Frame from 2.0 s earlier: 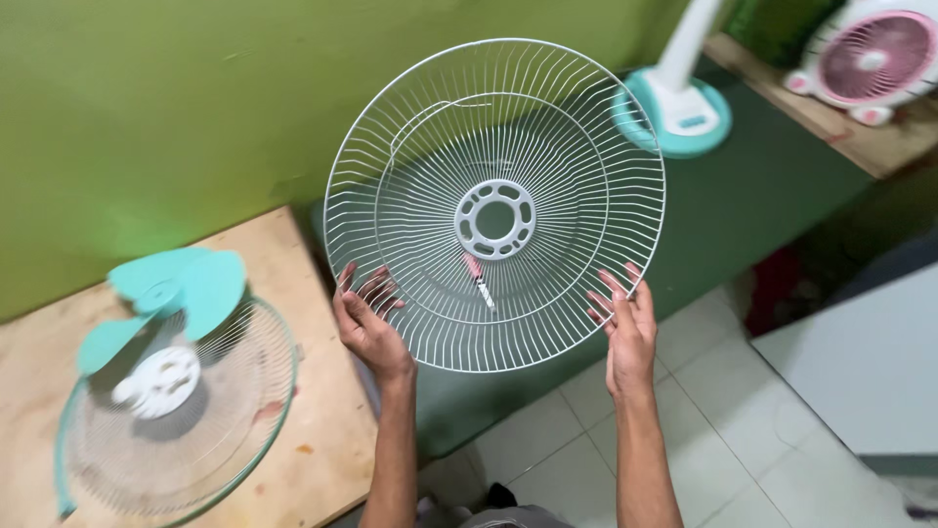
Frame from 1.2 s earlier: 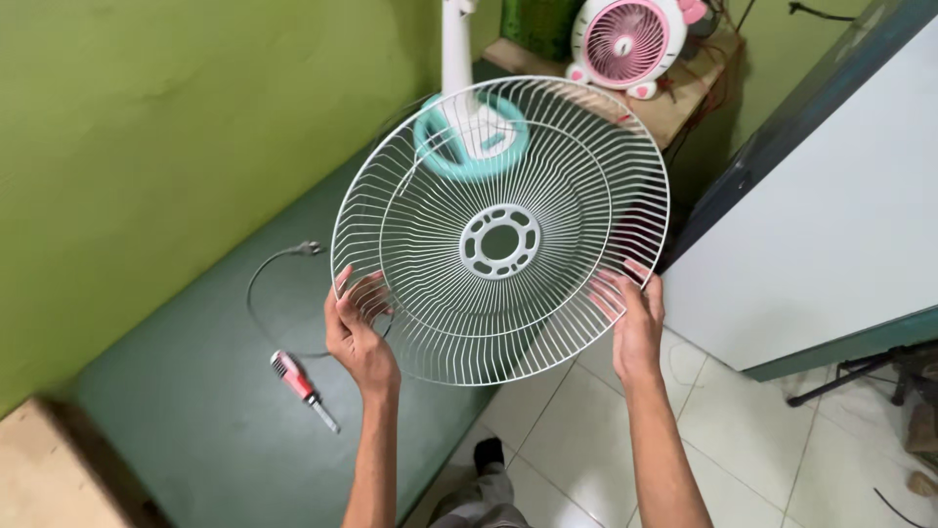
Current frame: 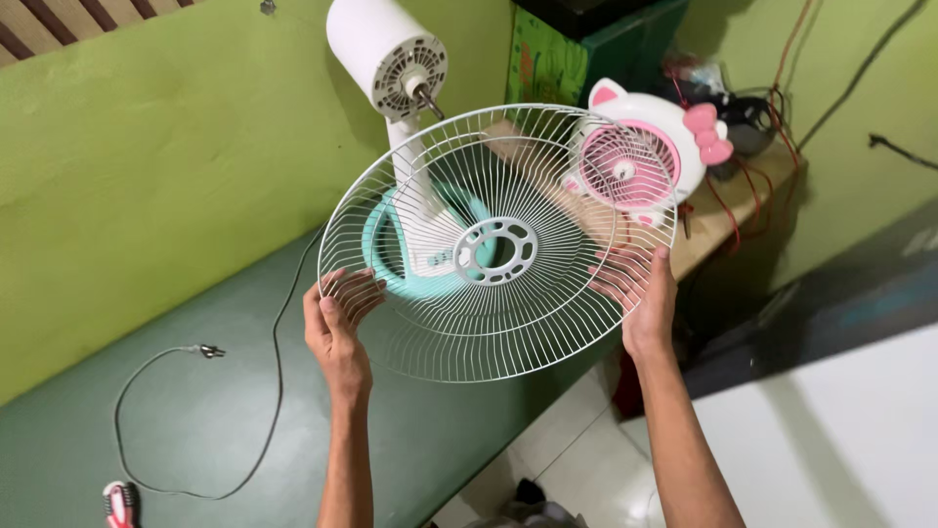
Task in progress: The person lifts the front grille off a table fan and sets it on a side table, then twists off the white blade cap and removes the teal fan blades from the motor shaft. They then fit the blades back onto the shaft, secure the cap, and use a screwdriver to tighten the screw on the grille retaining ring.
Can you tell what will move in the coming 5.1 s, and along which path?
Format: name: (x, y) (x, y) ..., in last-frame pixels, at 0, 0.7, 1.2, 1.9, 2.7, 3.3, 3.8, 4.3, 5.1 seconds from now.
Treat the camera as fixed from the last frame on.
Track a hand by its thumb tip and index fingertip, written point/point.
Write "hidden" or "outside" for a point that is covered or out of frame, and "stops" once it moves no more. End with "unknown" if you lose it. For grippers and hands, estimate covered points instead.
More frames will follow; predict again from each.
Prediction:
white wire rear fan grille: (495, 249) (427, 200) (383, 147) (389, 126) (374, 130) stops
left hand: (324, 297)/(342, 271) (297, 224)/(311, 210) (256, 152)/(263, 143) (246, 73)/(246, 76) (235, 63)/(234, 72) (256, 80)/(232, 81) (286, 117)/(241, 109) (299, 188)/(262, 189) (383, 392)/(382, 381)
right hand: (665, 249)/(620, 250) (570, 127)/(548, 137) (524, 36)/(483, 57) (503, 38)/(486, 43) (471, 58)/(458, 68) (466, 59)/(461, 68) (473, 58)/(474, 59) (484, 116)/(490, 114) (414, 337)/(407, 344)

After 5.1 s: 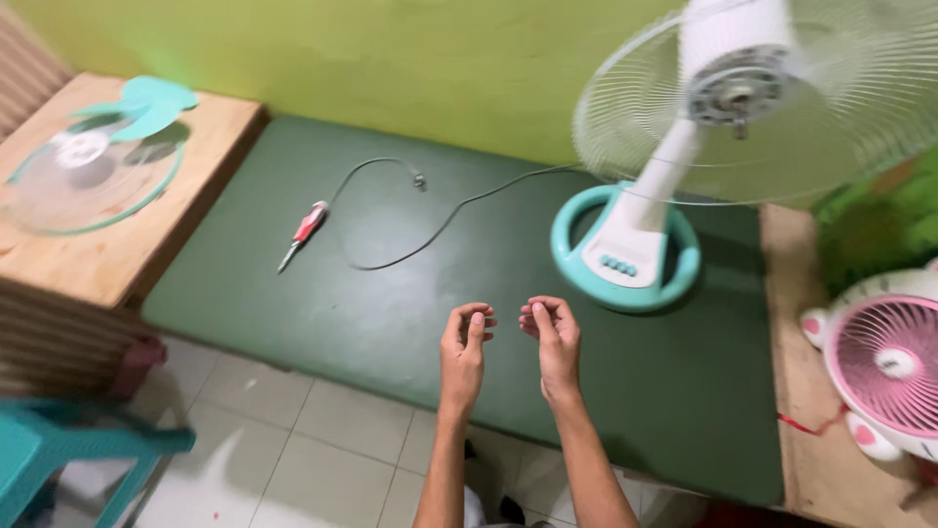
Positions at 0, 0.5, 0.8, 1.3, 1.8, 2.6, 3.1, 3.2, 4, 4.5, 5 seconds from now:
white plastic lock nut: (85, 148) (85, 148) (85, 148) (85, 148) (85, 148) (85, 148) (100, 139) (101, 137) (98, 103) (193, 147) (299, 264)
left hand: (478, 315)/(487, 307) (271, 330)/(279, 322) (149, 342)/(157, 339) (23, 314)/(27, 314) outside (57, 162)/(57, 153) (104, 166)/(95, 155) (104, 164)/(94, 153) (117, 129)/(110, 133) (183, 169)/(182, 158) (276, 254)/(280, 243)
right hand: (539, 304)/(531, 303) (343, 293)/(339, 295) (220, 297)/(215, 298) (95, 277)/(99, 281) (92, 199)/(103, 211) (107, 153)/(113, 150) (113, 157)/(118, 147) (115, 155)/(119, 146) (111, 124)/(120, 116) (203, 168)/(216, 163) (302, 283)/(321, 281)

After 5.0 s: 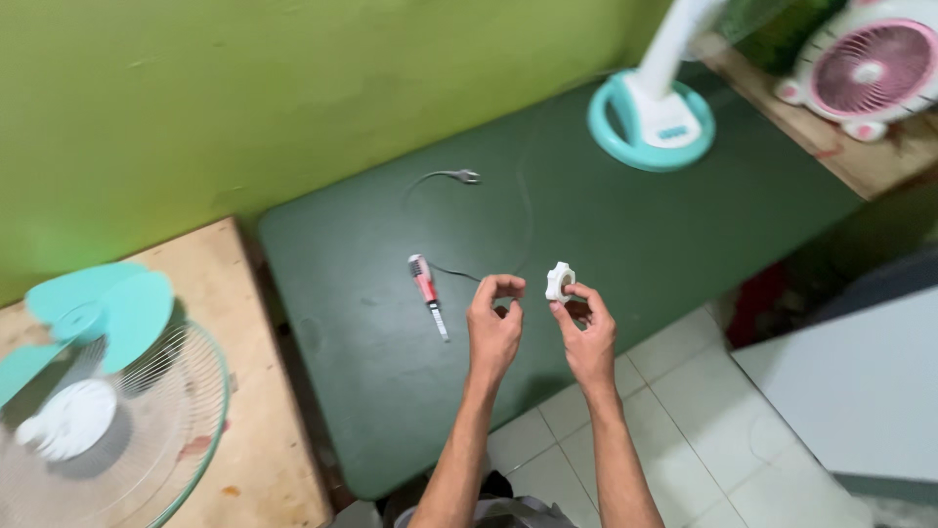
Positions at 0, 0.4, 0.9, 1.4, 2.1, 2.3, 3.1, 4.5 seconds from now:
white wire rear fan grille: (740, 18) (740, 18) (740, 18) (740, 18) (740, 18) (740, 18) outside outside
white plastic lock nut: (560, 282) (681, 284) (815, 213) (867, 116) (829, 15) outside outside outside
left hand: (514, 300)/(519, 284) (640, 284)/(664, 269) (778, 206)/(778, 192) (836, 103)/(843, 98) outside outside outside outside
right hand: (555, 303)/(566, 289) (672, 305)/(681, 292) (805, 232)/(809, 225) (857, 134)/(881, 110) (822, 32)/outside (809, 20)/outside outside outside

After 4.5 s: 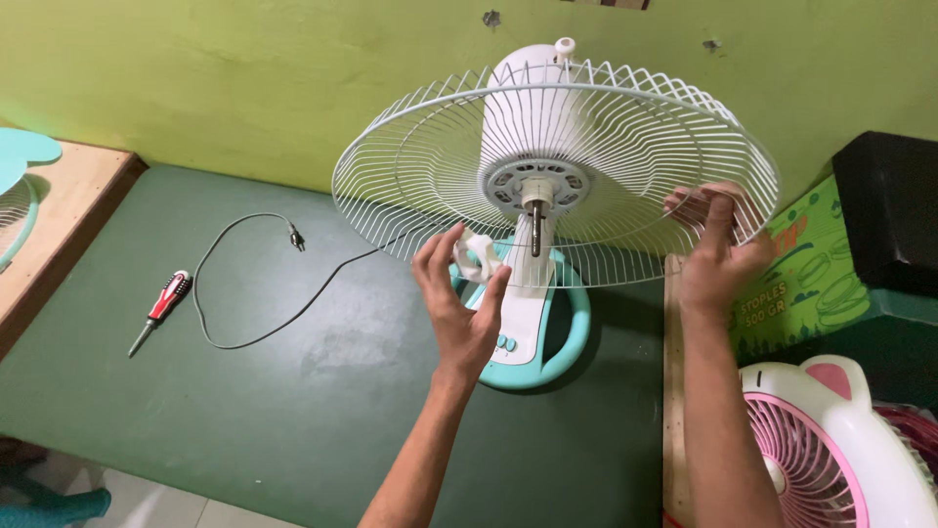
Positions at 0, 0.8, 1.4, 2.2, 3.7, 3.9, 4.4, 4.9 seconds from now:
white wire rear fan grille: (542, 180) (544, 173) (540, 168) (540, 163) stops
white plastic lock nut: (476, 257) (541, 205) (537, 199) (534, 189) (543, 188) stops
left hand: (506, 269)/(459, 227) (558, 226)/(537, 190) (547, 219)/(524, 176) (535, 213)/(545, 178) (518, 200)/(531, 170) (524, 198)/(537, 170) (538, 189)/(511, 168) (527, 183)/(529, 162)

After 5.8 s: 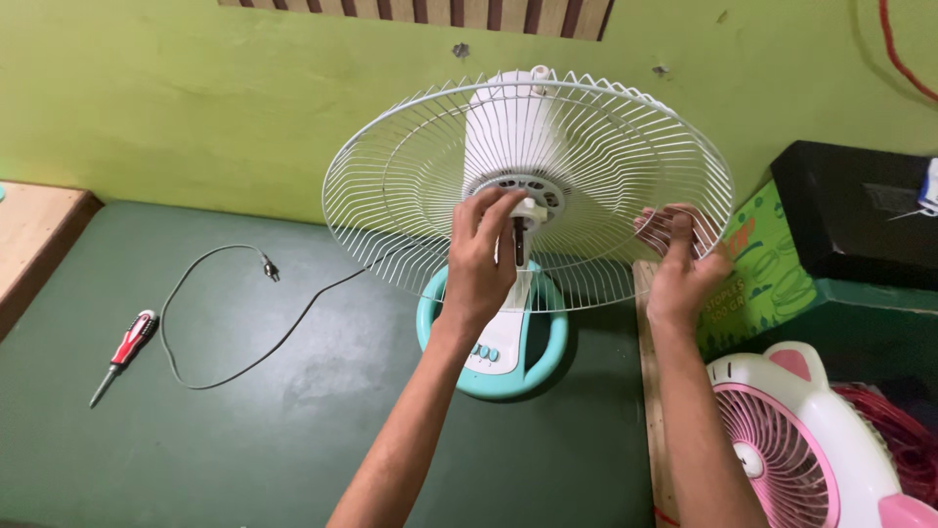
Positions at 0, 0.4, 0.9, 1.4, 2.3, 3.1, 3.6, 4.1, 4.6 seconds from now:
white plastic lock nut: (525, 211) (521, 220) (521, 218) (536, 213) (516, 217) (508, 210) stops
left hand: (510, 224)/(518, 193) (486, 228)/(495, 209) (502, 242)/(502, 202) (540, 254)/(512, 199) (521, 258)/(491, 204) (514, 255)/(491, 206) (506, 257)/(476, 198) (504, 256)/(495, 201) (502, 247)/(508, 198)
right hand: (685, 215)/(676, 209) (690, 216)/(682, 210) (692, 214)/(680, 210) (691, 211)/(679, 204) (681, 217)/(667, 210) (679, 199)/(669, 195) (675, 199)/(665, 195) stops

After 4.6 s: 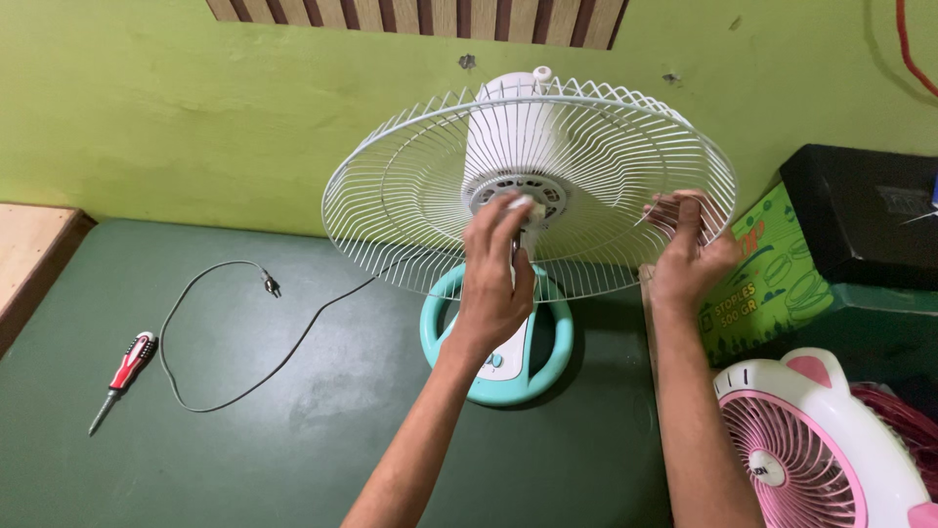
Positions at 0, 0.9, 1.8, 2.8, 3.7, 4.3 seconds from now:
left hand: (521, 251)/(528, 201) (520, 253)/(508, 198) (521, 252)/(494, 192) (521, 250)/(501, 197) (519, 254)/(496, 201) (522, 250)/(498, 206)
right hand: (691, 198)/(678, 193) (693, 199)/(680, 193) (694, 201)/(683, 196) (692, 203)/(680, 199) (687, 206)/(672, 200) (682, 286)/(700, 278)

